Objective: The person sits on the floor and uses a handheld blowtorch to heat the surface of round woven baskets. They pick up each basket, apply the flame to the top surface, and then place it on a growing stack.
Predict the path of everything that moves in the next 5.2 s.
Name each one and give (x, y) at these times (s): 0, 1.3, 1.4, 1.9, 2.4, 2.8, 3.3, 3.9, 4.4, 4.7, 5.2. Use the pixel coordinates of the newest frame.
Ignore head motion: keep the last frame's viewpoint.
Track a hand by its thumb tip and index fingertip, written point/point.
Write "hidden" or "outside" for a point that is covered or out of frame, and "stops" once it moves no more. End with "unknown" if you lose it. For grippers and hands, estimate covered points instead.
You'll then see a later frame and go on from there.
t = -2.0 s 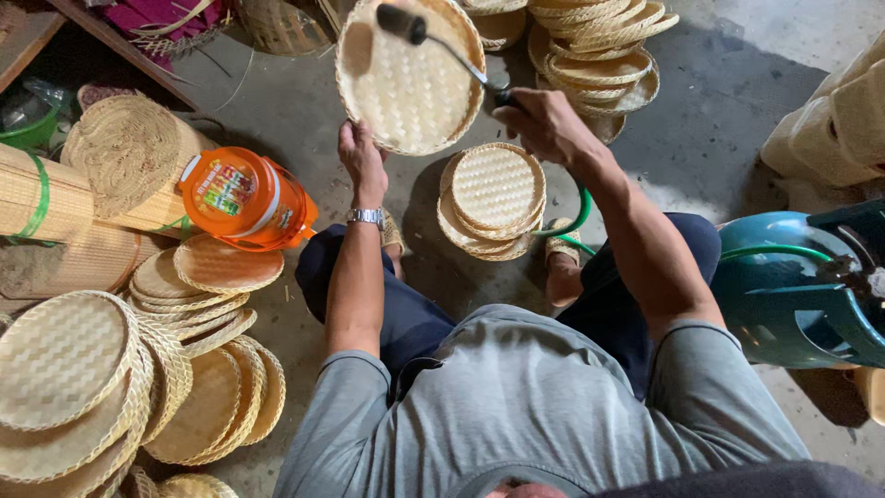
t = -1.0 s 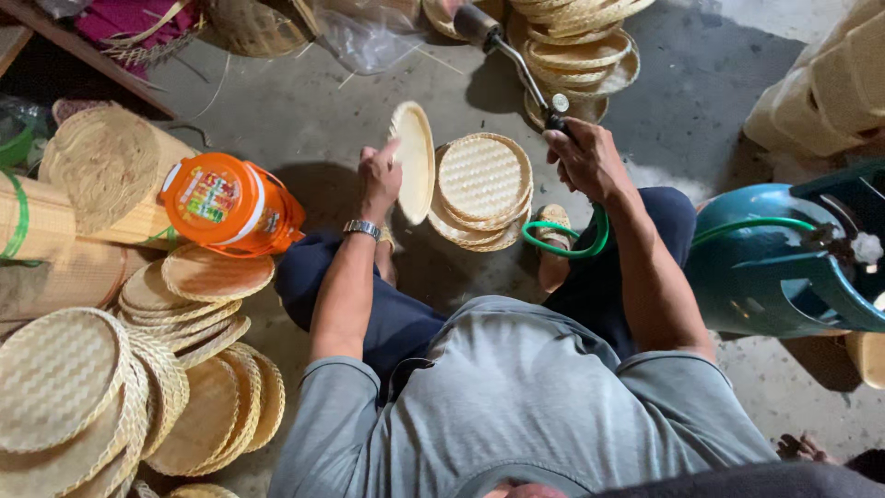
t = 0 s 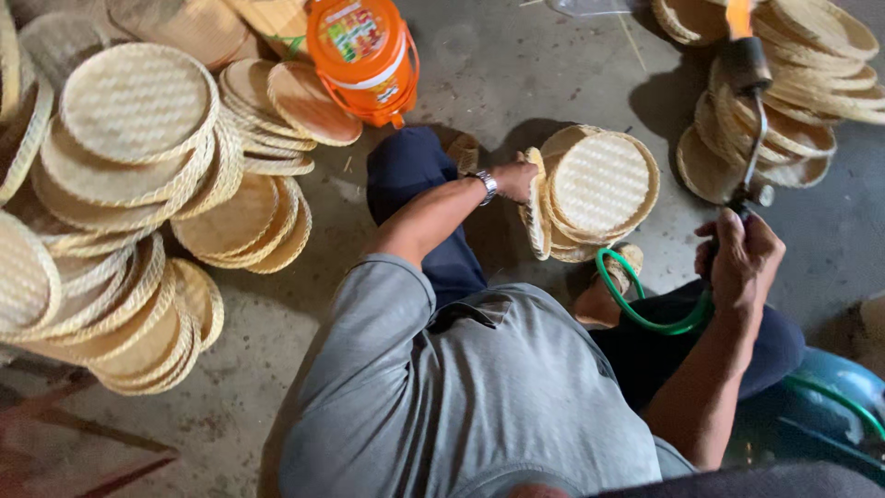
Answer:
handheld blowtorch with green hose: (758, 136) (685, 86) (631, 86) (678, 115) (629, 128) (634, 173) (672, 155) (669, 120) (592, 130) (637, 157) (603, 173)
round woven bamboo basket: (535, 203) (535, 62) (537, 64) (537, 51) (540, 49) (522, 25) (532, 35) (546, 74) (524, 42) (514, 33) (524, 53)
left hand: (542, 199)/(541, 177) (518, 33)/(524, 39) (510, 24)/(518, 30) (451, 29)/(474, 34) (448, 26)/(471, 18) (426, 16)/(448, 1) (434, 20)/(456, 8) (466, 37)/(484, 50) (459, 29)/(481, 11) (436, 17)/outside (463, 34)/(483, 20)
right hand: (732, 211)/(712, 233) (682, 168)/(669, 184) (661, 170)/(653, 193) (682, 200)/(668, 228) (645, 211)/(639, 232) (652, 248)/(649, 264) (677, 228)/(664, 257) (681, 209)/(666, 237) (630, 216)/(632, 243) (663, 224)/(657, 253) (643, 229)/(635, 246)

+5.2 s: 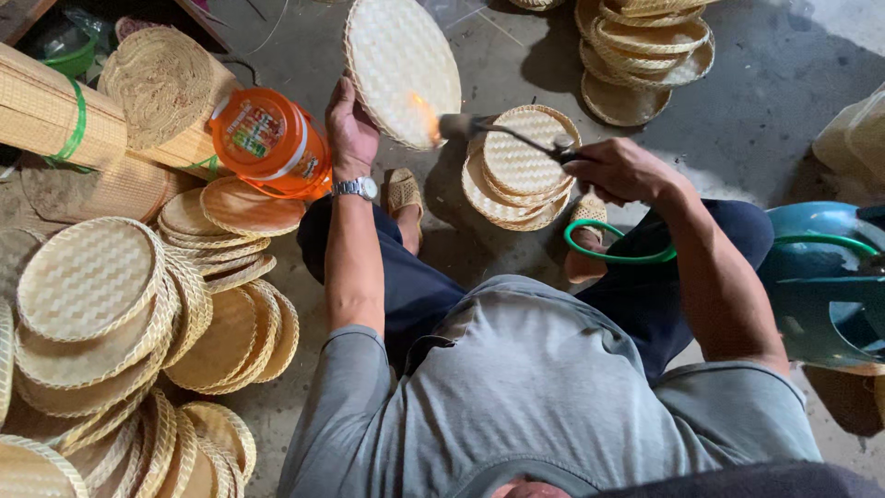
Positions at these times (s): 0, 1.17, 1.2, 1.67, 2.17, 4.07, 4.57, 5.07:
handheld blowtorch with green hose: (512, 134) (497, 112) (508, 107) (470, 14) (527, 12) hidden hidden (645, 29)
round woven bamboo basket: (402, 71) (396, 71) (390, 68) (335, 61) hidden hidden hidden hidden
round woven bamboo basket: hidden hidden hidden hidden hidden (478, 218) (486, 191) (464, 152)
left hand: (343, 78)/(355, 60) (342, 77)/(359, 64) (332, 72)/(350, 59) (315, 70)/(323, 57) (42, 253)/outside (502, 216)/(475, 209) (508, 209)/(485, 202) (495, 204)/(479, 200)
right hand: (568, 164)/(571, 182) (564, 133)/(583, 150) (566, 133)/(588, 151) (537, 69)/(549, 88) (577, 72)/(582, 98) unknown

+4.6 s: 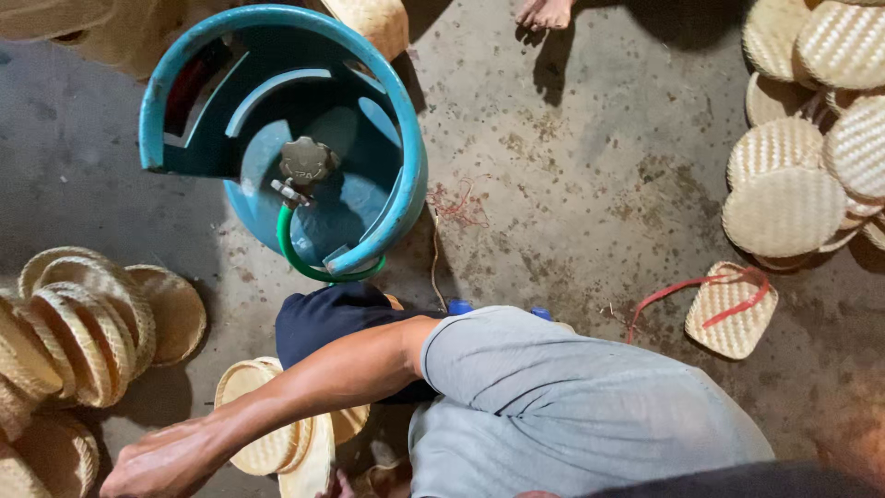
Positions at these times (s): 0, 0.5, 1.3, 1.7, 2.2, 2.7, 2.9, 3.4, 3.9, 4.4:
round woven bamboo basket: (310, 463) outside outside outside outside outside outside outside outside outside
left hand: (320, 433)/(322, 445) (320, 453)/(322, 456) outside outside outside outside outside outside outside outside
right hand: outside outside/(130, 485) outside outside outside outside outside outside/(185, 496) outside outside/(230, 497)

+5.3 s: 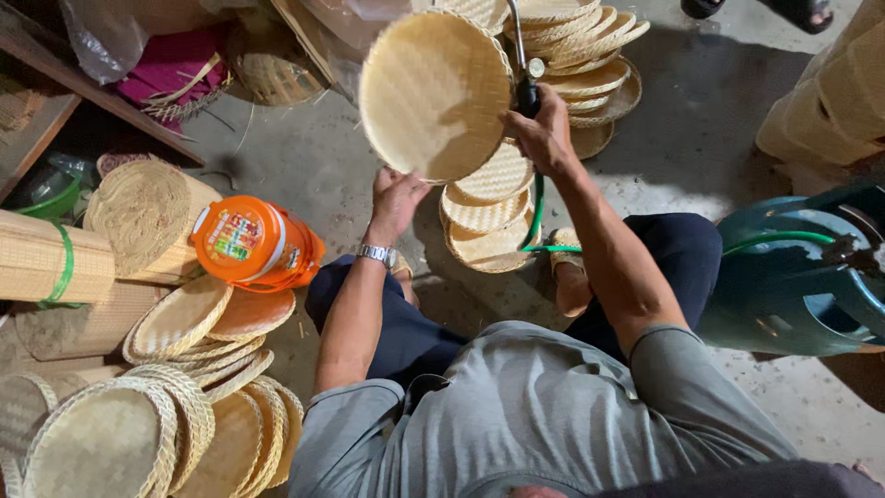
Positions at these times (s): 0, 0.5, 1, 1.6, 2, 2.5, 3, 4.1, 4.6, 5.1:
handheld blowtorch with green hose: (520, 44) (509, 79) (447, 159) (479, 130) (471, 84) (475, 141) (486, 145) (436, 192) (474, 146) (430, 115)
round woven bamboo basket: (434, 97) (479, 193) (373, 116) (349, 113) (378, 114) (366, 134) (367, 176) (327, 147) (340, 144) (375, 143)
left hand: (413, 169)/(403, 151) (418, 180)/(425, 171) (345, 154)/(343, 145) (330, 159)/(326, 155) (343, 156)/(343, 152) (353, 163)/(330, 142) (358, 184)/(345, 183) (284, 168)/(292, 158) (280, 170)/(285, 154) (314, 163)/(320, 157)
right hand: (503, 112)/(520, 108) (522, 140)/(533, 130) (507, 195)/(516, 202) (520, 174)/(528, 184) (506, 134)/(517, 148) (522, 183)/(534, 198) (524, 188)/(537, 207) (493, 224)/(508, 232) (519, 187)/(530, 206) (488, 157)/(498, 174)

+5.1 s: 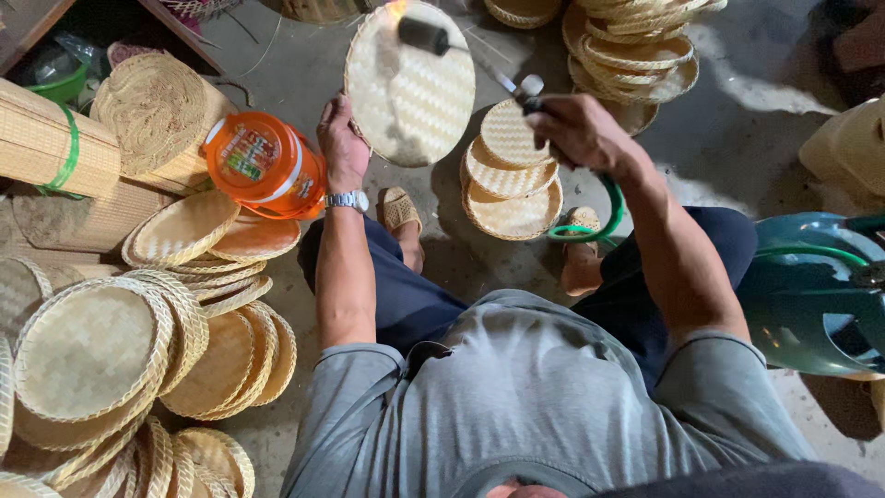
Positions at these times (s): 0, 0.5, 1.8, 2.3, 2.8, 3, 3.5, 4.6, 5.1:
handheld blowtorch with green hose: (481, 61) (483, 83) (509, 28) (506, 21) (497, 32) (512, 39) (593, 88) (611, 29) (613, 34)
right hand: (535, 121)/(541, 142) (546, 143)/(548, 155) (554, 90)/(560, 111) (555, 86)/(564, 108) (545, 92)/(552, 113) (552, 96)/(557, 114) (583, 100)/(584, 113) (609, 98)/(614, 99) (609, 103)/(615, 103)

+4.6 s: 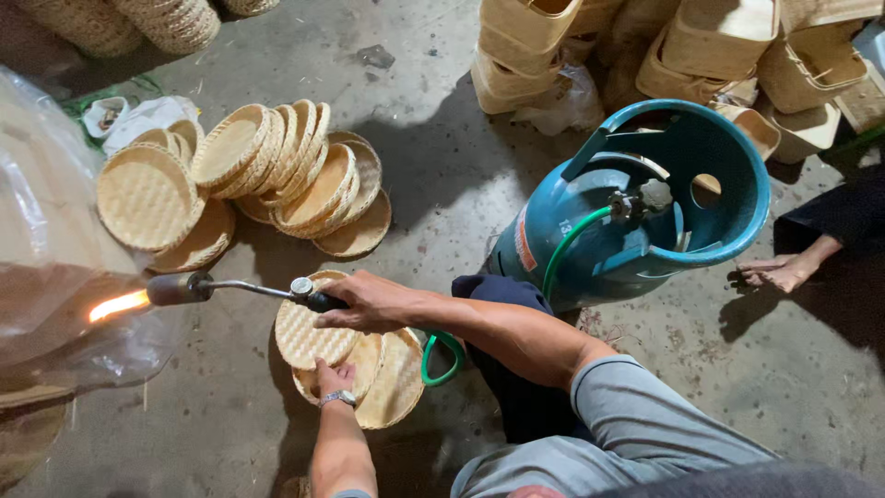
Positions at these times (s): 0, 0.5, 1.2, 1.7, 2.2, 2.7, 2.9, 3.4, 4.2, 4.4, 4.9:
handheld blowtorch with green hose: (249, 288) (256, 288) (244, 255) (240, 262) (254, 291) (242, 359) (238, 352) (226, 357) (125, 412) (139, 408) (174, 325)
round woven bamboo basket: (317, 326) (316, 337) (108, 417) (50, 454) (42, 431) (63, 427) (74, 433) (95, 439) (140, 422) (126, 420) (113, 394)
left hand: (312, 347)/(332, 353) (330, 353)/(329, 344) (164, 453)/(145, 441) (130, 494)/(111, 486) (139, 474)/(115, 481) (121, 478)/(102, 483) (111, 495)/(95, 494) outside outside outside (172, 467)/(166, 465)
right hand: (317, 327)/(324, 307) (322, 327)/(330, 306) (306, 314)/(322, 301) (302, 321)/(317, 303) (335, 321)/(349, 321) (327, 359)/(343, 357) (314, 354)/(340, 352) (303, 354)/(337, 355) (227, 397)/(262, 386) (234, 400)/(271, 389) (232, 373)/(255, 352)

